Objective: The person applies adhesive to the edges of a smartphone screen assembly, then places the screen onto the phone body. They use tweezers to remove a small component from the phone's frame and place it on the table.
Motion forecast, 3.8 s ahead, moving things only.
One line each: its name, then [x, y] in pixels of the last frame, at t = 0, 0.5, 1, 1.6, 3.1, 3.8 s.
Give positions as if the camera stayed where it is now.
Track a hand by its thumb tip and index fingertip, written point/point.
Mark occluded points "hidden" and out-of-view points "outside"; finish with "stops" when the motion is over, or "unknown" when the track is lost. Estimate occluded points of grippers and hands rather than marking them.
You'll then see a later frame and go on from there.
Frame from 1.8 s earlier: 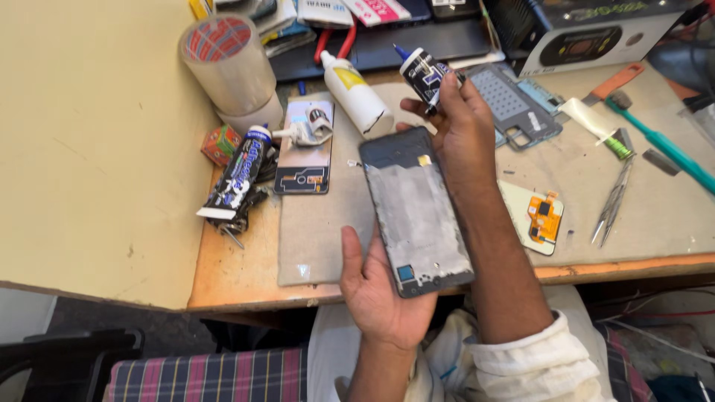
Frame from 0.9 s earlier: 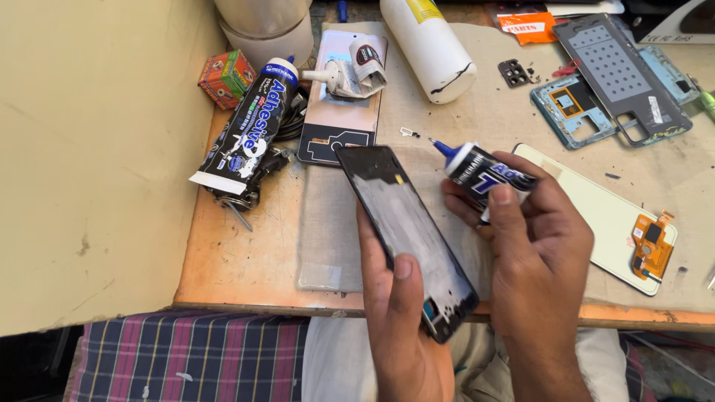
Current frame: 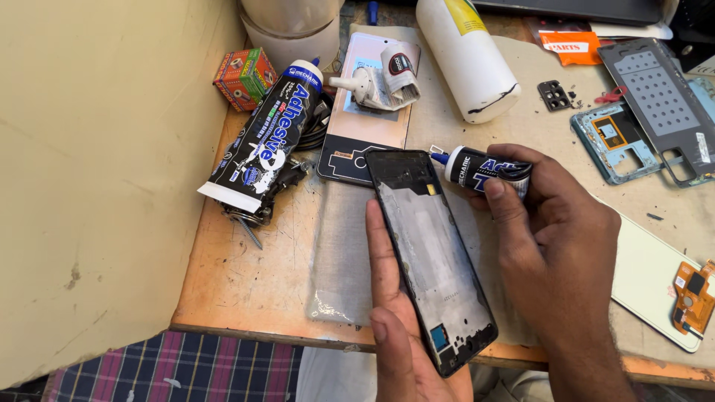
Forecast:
black and grey phone frame: [431, 257] [432, 248] [432, 241] [431, 239] [431, 235] [431, 233]
small black adhesive tube with blue nozzle: [484, 172] [488, 165] [489, 165] [492, 171] [498, 186] [501, 195]
left hand: [368, 313]/[377, 203] [369, 304]/[380, 194] [371, 294]/[382, 188] [357, 297]/[377, 189] [345, 288]/[373, 187] [341, 288]/[371, 183]
right hand: [490, 185]/[492, 153] [493, 177]/[495, 148] [498, 177]/[497, 147] [502, 181]/[504, 153] [508, 197]/[512, 168] [509, 203]/[517, 175]

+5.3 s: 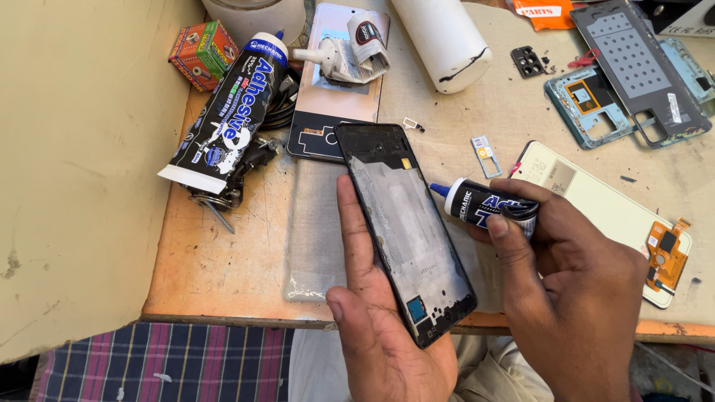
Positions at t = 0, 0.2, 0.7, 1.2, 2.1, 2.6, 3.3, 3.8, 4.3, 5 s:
small black adhesive tube with blue nozzle: [487, 207] [488, 209] [491, 218] [495, 230] [502, 245] [507, 255] [513, 269] [518, 284] [524, 302] [543, 343]
left hand: [315, 293]/[351, 180] [318, 293]/[350, 180] [313, 293]/[347, 182] [311, 296]/[346, 179] [309, 296]/[342, 179] [309, 296]/[345, 179] [310, 293]/[347, 179] [309, 296]/[345, 178] [301, 288]/[346, 178] [295, 288]/[343, 175]
right hand: [496, 216]/[501, 186] [498, 218]/[504, 191] [501, 228]/[507, 203] [503, 241]/[512, 213] [512, 261]/[518, 228] [515, 268]/[523, 237] [521, 285]/[528, 252] [529, 301]/[537, 269] [535, 314]/[546, 282] [545, 344]/[545, 304]

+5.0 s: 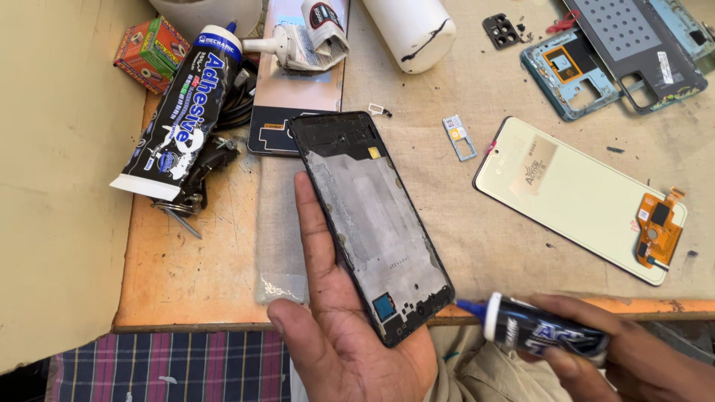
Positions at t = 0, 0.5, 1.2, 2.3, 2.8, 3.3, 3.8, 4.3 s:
small black adhesive tube with blue nozzle: [541, 328] [495, 215] [494, 222] [507, 246] [511, 256] [515, 263] [520, 272] [525, 281]
right hand: [543, 329]/[542, 287] [506, 231]/[499, 191] [506, 238]/[501, 203] [521, 260]/[518, 226] [522, 267]/[520, 235] [529, 273]/[528, 244] [529, 283]/[529, 247] [533, 291]/[532, 257]

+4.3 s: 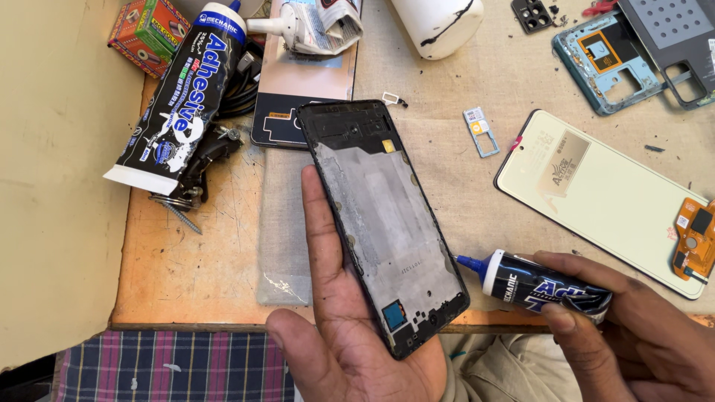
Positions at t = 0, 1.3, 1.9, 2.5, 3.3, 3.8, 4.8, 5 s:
black and grey phone frame: [383, 223] [385, 222] [385, 222] [388, 222] [387, 222] [399, 232] [399, 253] [396, 250]
small black adhesive tube with blue nozzle: [542, 286] [549, 299] [554, 305] [554, 309] [558, 315] [533, 309] [567, 311] [558, 295]
left hand: [246, 314]/[318, 176] [252, 318]/[319, 174] [254, 318]/[322, 173] [235, 316]/[322, 174] [257, 317]/[322, 170] [262, 313]/[325, 165] [283, 320]/[330, 175] [283, 317]/[329, 173]
right hand: [550, 298]/[551, 261] [560, 310]/[564, 277] [570, 322]/[568, 288] [570, 331]/[567, 293] [566, 320]/[560, 288] [532, 311]/[524, 275] [588, 339]/[570, 290] [580, 321]/[568, 274]

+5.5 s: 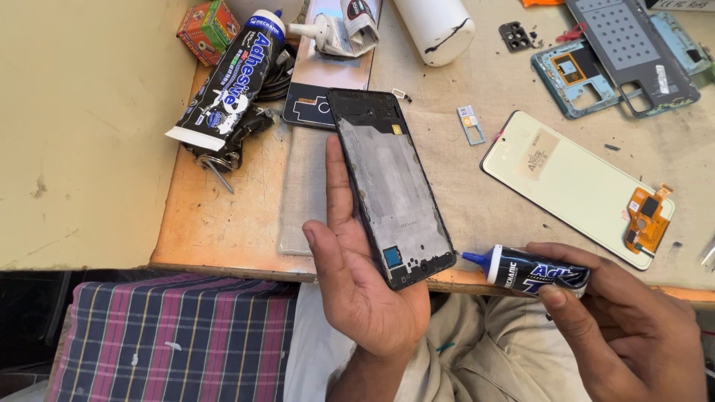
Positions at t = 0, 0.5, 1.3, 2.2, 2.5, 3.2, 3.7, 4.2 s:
black and grey phone frame: [392, 186] [390, 183] [388, 178] [391, 164] stops
small black adhesive tube with blue nozzle: [533, 272] [534, 276] [534, 287] [546, 313] [537, 317] [529, 305] [529, 296] [533, 293]
left hand: [299, 227]/[343, 135] [300, 228]/[342, 136] [301, 223]/[340, 131] [305, 200]/[343, 129] [299, 190]/[343, 126] [302, 192]/[342, 129] stops
right hand: [549, 292]/[542, 259] [550, 294]/[543, 257] [550, 303]/[540, 268] [558, 312]/[549, 286] [549, 316]/[541, 293] [544, 311]/[540, 286] [544, 303]/[537, 278] [547, 303]/[540, 278]

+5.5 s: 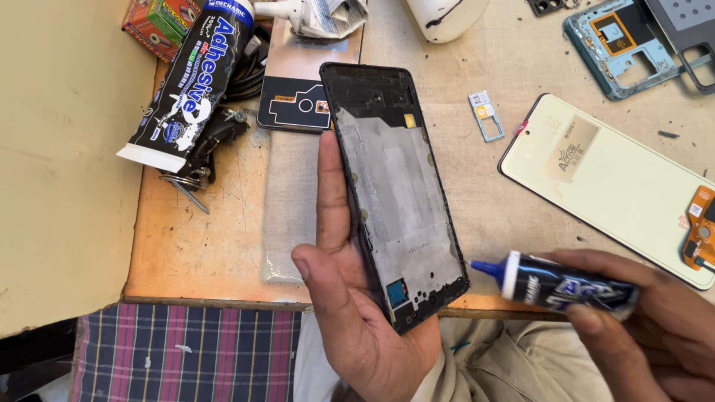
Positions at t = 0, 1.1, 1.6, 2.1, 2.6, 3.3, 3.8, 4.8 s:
black and grey phone frame: [395, 193] [406, 193] [408, 191] [408, 190] [407, 190] [405, 192] [405, 191] [410, 189]
small black adhesive tube with blue nozzle: [564, 285] [548, 332] [528, 335] [521, 299] [512, 284] [496, 255] [488, 248] [606, 161]
left hand: [287, 253]/[333, 141] [289, 249]/[353, 137] [272, 260]/[354, 134] [274, 264]/[356, 134] [277, 261]/[354, 134] [278, 260]/[354, 133] [273, 260]/[353, 133] [280, 235]/[360, 119]
right hand: [589, 304]/[583, 269] [548, 353]/[534, 296] [533, 341]/[522, 296] [521, 314]/[511, 271] [519, 293]/[508, 252] [509, 271]/[502, 228] [504, 268]/[496, 226] [622, 192]/[625, 143]

